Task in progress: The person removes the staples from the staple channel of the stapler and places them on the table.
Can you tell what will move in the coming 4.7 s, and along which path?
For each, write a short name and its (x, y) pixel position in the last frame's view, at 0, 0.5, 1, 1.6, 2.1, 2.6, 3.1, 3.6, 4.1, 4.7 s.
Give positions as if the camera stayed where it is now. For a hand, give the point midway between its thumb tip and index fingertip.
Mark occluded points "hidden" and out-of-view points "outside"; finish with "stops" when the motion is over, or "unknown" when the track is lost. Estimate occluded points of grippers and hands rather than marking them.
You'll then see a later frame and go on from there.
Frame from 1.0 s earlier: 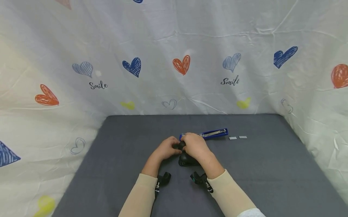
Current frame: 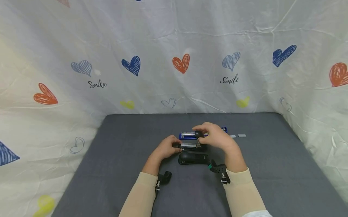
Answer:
black stapler with metal channel: (194, 144) (200, 145) (202, 146) (204, 146) (204, 146) (203, 146) (203, 146) (199, 147) (194, 147) (193, 147)
right hand: (195, 135) (207, 135) (217, 137) (224, 142) (224, 139) (219, 131) (209, 134) (199, 142) (195, 148) (194, 148)

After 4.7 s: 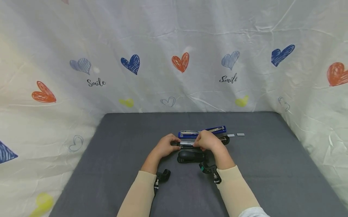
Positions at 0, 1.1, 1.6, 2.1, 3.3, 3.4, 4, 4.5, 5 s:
black stapler with metal channel: (192, 146) (191, 146) (194, 146) (199, 145) (202, 145) stops
silver staple strip: (191, 143) (190, 143) (192, 140) (198, 136) (230, 133) (231, 133) (236, 140) (231, 145) (230, 146)
right hand: (193, 147) (190, 143) (194, 140) (201, 135) (232, 133) (234, 133) (239, 141) (233, 146) (232, 146)

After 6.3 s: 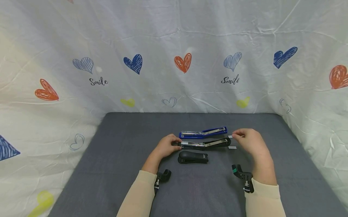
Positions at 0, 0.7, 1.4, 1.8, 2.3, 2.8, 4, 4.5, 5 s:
black stapler with metal channel: (203, 145) (203, 145) (192, 146) (188, 146) (187, 146) (186, 147) (186, 146) (195, 146) (202, 145)
silver staple strip: (185, 143) (185, 143) (185, 143) (185, 143) (185, 143) (185, 143) (185, 140) (191, 136) (203, 134)
right hand: (232, 135) (211, 134) (192, 143) (188, 147) (187, 146) (186, 144) (185, 139) (193, 136) (205, 134)

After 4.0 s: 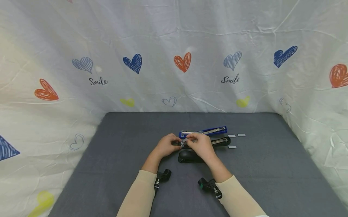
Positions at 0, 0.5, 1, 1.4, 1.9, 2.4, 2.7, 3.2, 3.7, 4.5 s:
black stapler with metal channel: (186, 146) (196, 145) (202, 144) stops
silver staple strip: (185, 140) (191, 136) (203, 133) (212, 131) (225, 128) (239, 129) (244, 133) (246, 142) (244, 147) (244, 147)
right hand: (185, 139) (193, 136) (205, 134) (214, 131) (229, 128) (242, 129) (246, 132) (248, 142) (246, 147) (248, 144)

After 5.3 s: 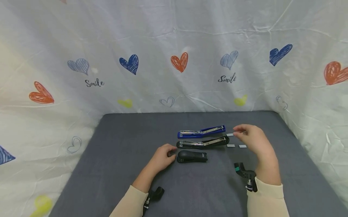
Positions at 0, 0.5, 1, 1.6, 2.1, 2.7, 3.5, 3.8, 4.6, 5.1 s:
black stapler with rounded top: (192, 157) (192, 157) (191, 157) (182, 158) (183, 156) (193, 156) (200, 157) (203, 159) stops
left hand: (176, 152) (181, 160) stops
right hand: (232, 132) (218, 134) (192, 146) (180, 157) (181, 154) (189, 149) (208, 150) (218, 153) (224, 153) (215, 147)

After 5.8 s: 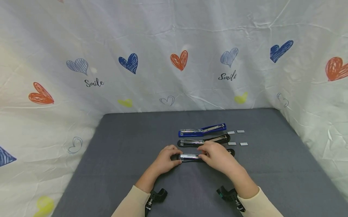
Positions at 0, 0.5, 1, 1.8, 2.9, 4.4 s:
black stapler with rounded top: (196, 158) (193, 158) (193, 158) (192, 158) (205, 157) (205, 157)
silver staple strip: (192, 156) (192, 156) (192, 156) (191, 155) (216, 145) (239, 155)
right hand: (197, 154) (194, 162) (194, 159) (191, 155) (218, 145) (241, 156)

